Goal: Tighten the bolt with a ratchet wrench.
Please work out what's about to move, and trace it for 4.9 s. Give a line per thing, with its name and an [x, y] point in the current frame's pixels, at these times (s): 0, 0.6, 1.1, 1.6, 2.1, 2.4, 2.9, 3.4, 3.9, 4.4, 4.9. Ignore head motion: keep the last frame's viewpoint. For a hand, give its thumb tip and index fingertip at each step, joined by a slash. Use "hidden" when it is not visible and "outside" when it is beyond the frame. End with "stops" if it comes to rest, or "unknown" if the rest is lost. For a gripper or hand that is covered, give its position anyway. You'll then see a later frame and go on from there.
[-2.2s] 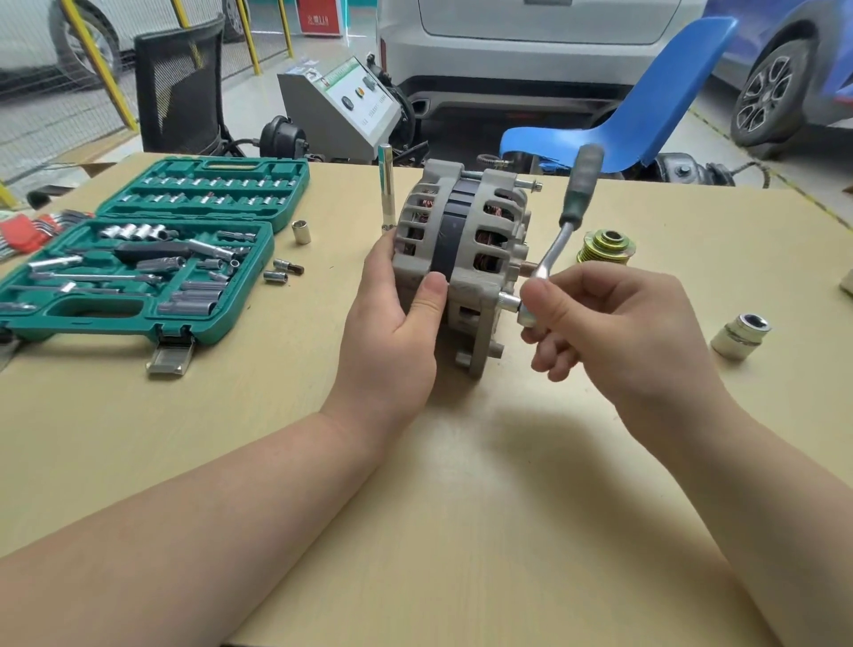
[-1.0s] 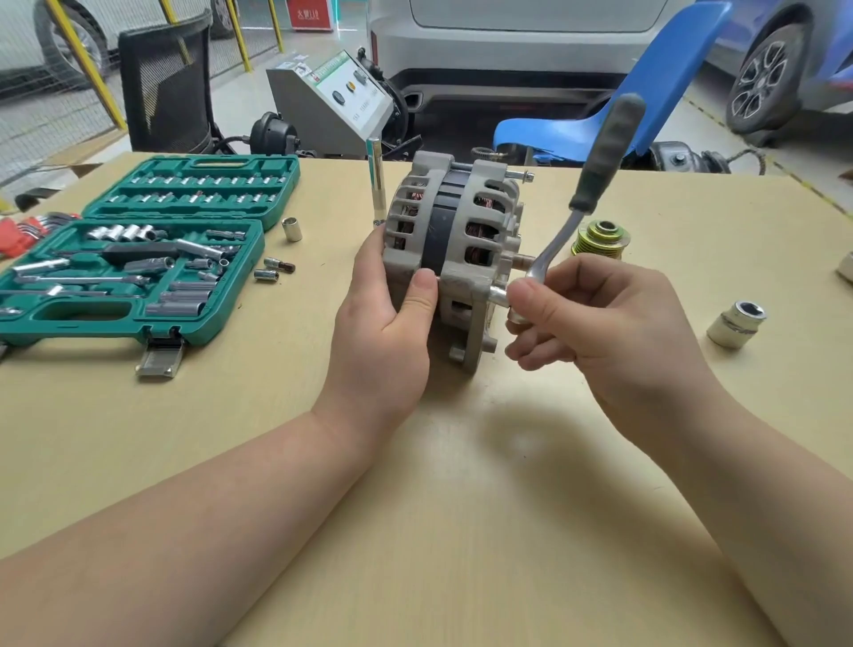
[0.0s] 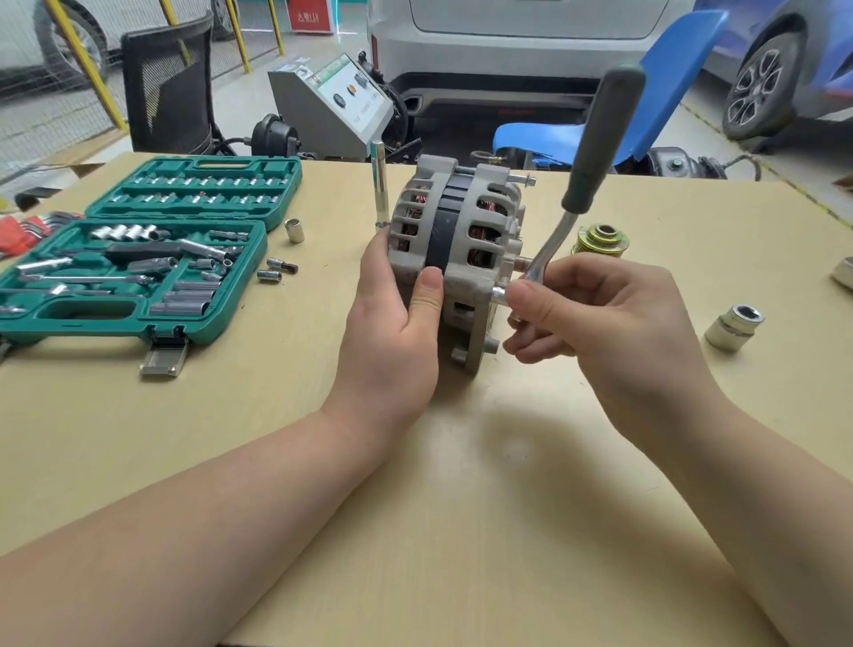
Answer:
green-handled ratchet wrench: [576, 207] [521, 377] [553, 291] [561, 304] [560, 292] [569, 255] [597, 364] [703, 298] [686, 201] [723, 96] [628, 186]
grey metal alternator: [454, 256] [454, 255] [455, 257] [455, 256] [460, 256] [460, 256] [456, 255] [482, 272] [483, 278] stops
long silver bolt: [522, 180] [522, 180] [522, 180] [522, 180] [522, 180] [522, 180] [522, 180] [522, 180] [522, 180] [522, 180] [541, 185]
left hand: [425, 264]/[399, 220] [430, 268]/[400, 221] [431, 266]/[393, 223] [370, 232]/[412, 220] [397, 210]/[407, 193] [395, 212]/[402, 190] [452, 243]/[426, 197] [459, 241]/[439, 213] [574, 146]/[565, 161] [556, 161]/[551, 177] [431, 157]/[460, 182]
right hand: [512, 294]/[524, 299] [524, 327]/[529, 290] [502, 319]/[525, 295] [518, 308]/[527, 280] [527, 294]/[529, 295] [530, 274]/[520, 299] [535, 303]/[523, 285] [609, 260]/[594, 245] [585, 189]/[575, 180] [608, 130]/[594, 135] [549, 193]/[551, 213]

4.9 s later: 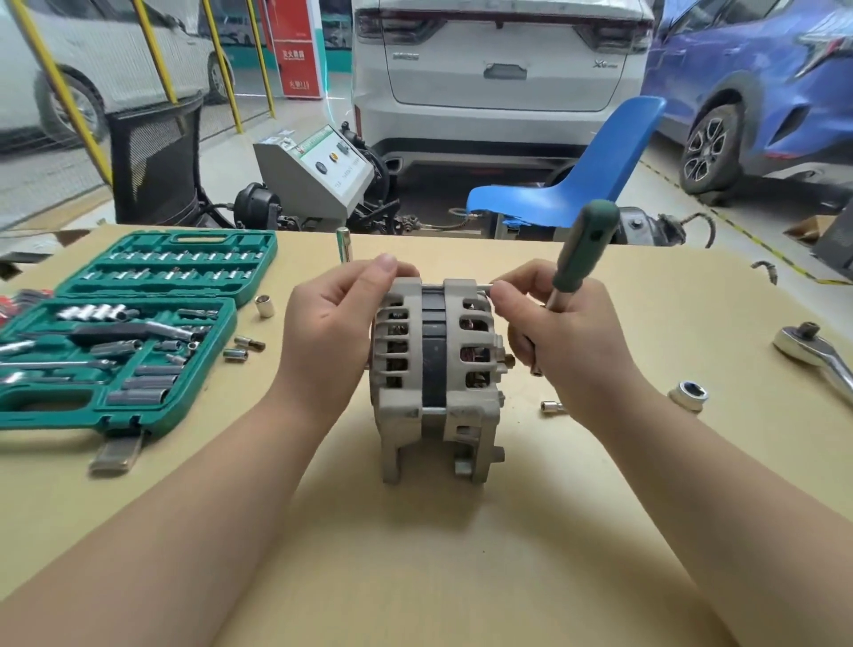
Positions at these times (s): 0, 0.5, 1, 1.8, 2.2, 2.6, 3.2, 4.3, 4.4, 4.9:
green-handled ratchet wrench: [566, 283] [561, 300] [564, 295] [548, 292] [546, 302] [543, 289] [540, 299] stops
left hand: [383, 260]/[413, 279] [365, 285]/[408, 281] [373, 302]/[416, 281] [373, 307]/[382, 277] [372, 307]/[383, 280] [357, 307]/[382, 284] stops
right hand: [497, 287]/[500, 305] [500, 284]/[495, 297] [493, 289]/[494, 288] [500, 274]/[497, 301] [498, 280]/[492, 293] [498, 264]/[497, 302] [496, 274]/[493, 294] [497, 278]/[496, 293] stops

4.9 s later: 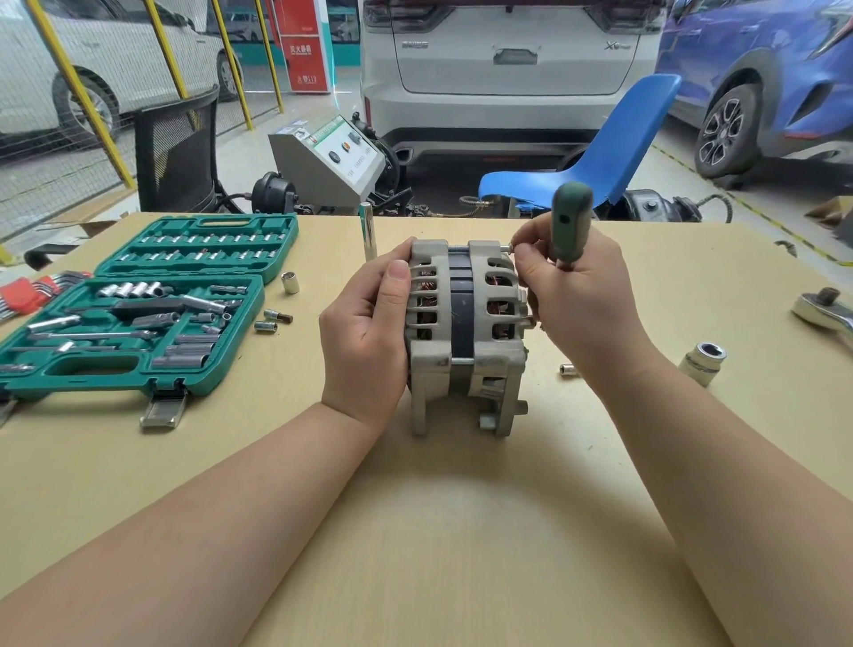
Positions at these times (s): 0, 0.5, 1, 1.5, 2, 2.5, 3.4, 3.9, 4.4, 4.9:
green-handled ratchet wrench: [566, 256] [566, 257] [564, 255] [565, 249] [559, 245] [556, 244] [558, 240] [564, 239] [562, 241] [583, 229]
right hand: [523, 244]/[514, 251] [520, 235]/[520, 257] [518, 237]/[518, 259] [519, 231]/[519, 257] [518, 225]/[521, 265] [516, 228]/[518, 261] [515, 233]/[511, 261] [515, 237]/[510, 255] [514, 234]/[509, 253] [530, 242]/[528, 255]

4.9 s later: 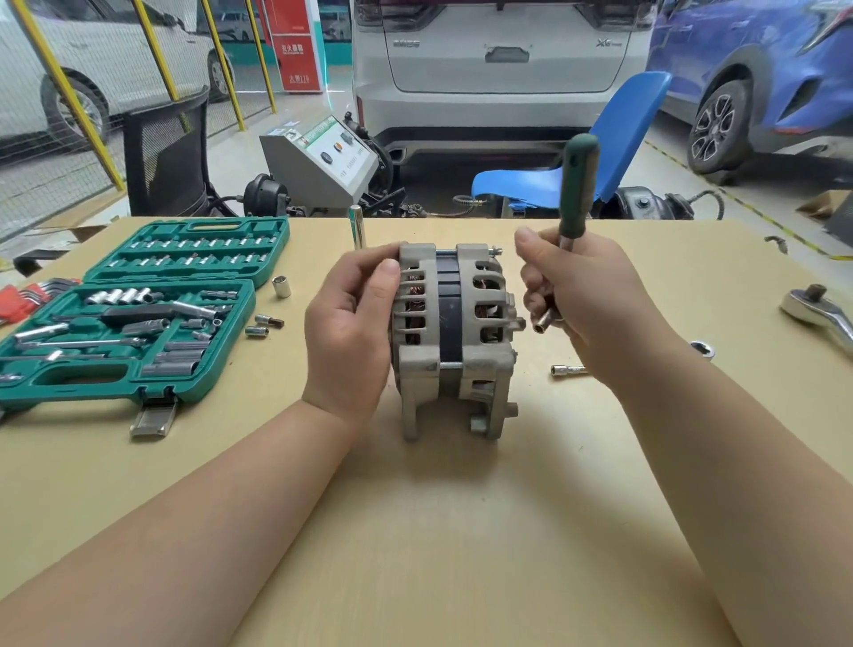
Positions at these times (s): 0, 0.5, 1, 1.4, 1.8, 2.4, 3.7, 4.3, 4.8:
green-handled ratchet wrench: [570, 231] [593, 183] [569, 172] [555, 155] [562, 166] [554, 157] [579, 235] [559, 162] [538, 186]
left hand: [381, 267]/[401, 254] [501, 228]/[501, 240] [499, 232]/[495, 248] [516, 247]/[505, 253] [514, 253]/[507, 253] [514, 251]/[502, 256] [513, 250]/[510, 251] stops
right hand: [518, 244]/[517, 257] [537, 267]/[544, 226] [522, 256]/[527, 207] [529, 251]/[524, 216] [532, 246]/[529, 231] [528, 223]/[525, 230] [532, 278]/[540, 247] [532, 248]/[530, 240] [528, 226]/[518, 250]

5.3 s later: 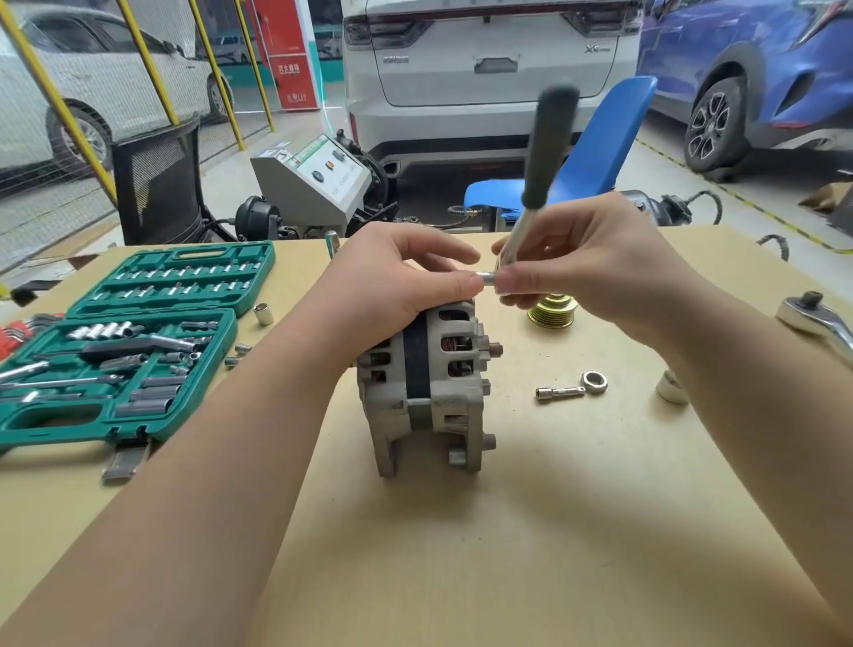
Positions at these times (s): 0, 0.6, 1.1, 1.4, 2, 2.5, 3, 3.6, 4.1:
green-handled ratchet wrench: [532, 203] [531, 205] [548, 233] [526, 190] [531, 244] [528, 217] [502, 210] [501, 215] [525, 199]
right hand: [501, 279]/[501, 262] [497, 278]/[500, 265] [500, 298]/[502, 266] [494, 272]/[500, 269] [497, 300]/[496, 269] [498, 290]/[496, 268] [493, 263]/[492, 280] [490, 258]/[491, 280] [498, 283]/[497, 267]

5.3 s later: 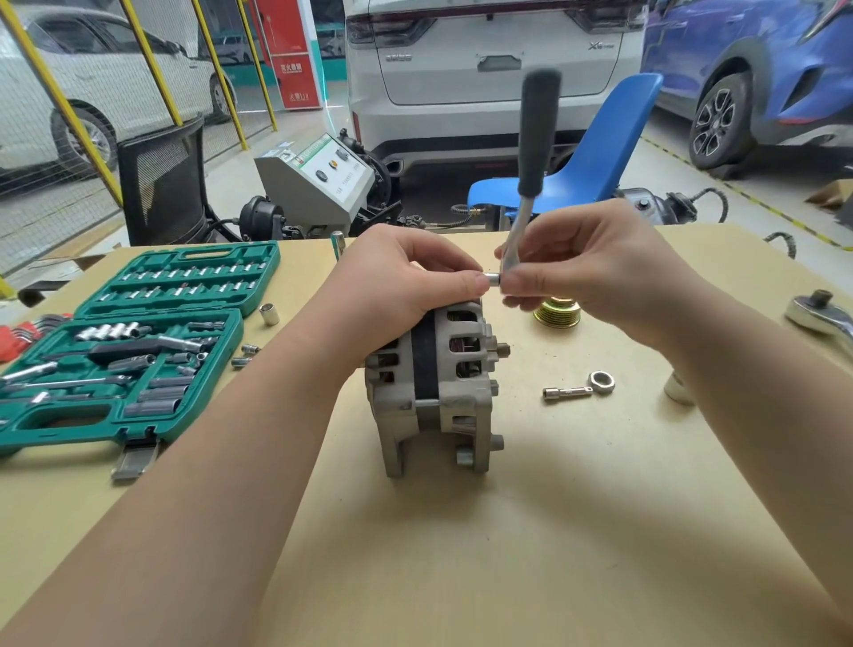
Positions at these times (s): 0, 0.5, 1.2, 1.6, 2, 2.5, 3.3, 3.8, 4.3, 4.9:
green-handled ratchet wrench: [528, 193] [514, 187] [520, 189] [535, 242] [514, 181] [544, 254] [540, 285] [520, 186] [512, 195] [542, 292]
right hand: [506, 286]/[503, 271] [501, 260]/[494, 277] [501, 260]/[493, 276] [505, 299]/[501, 268] [501, 265]/[494, 275] [504, 304]/[507, 260] [501, 304]/[508, 272] [498, 279]/[500, 277] [499, 263]/[492, 276] [508, 303]/[507, 267]

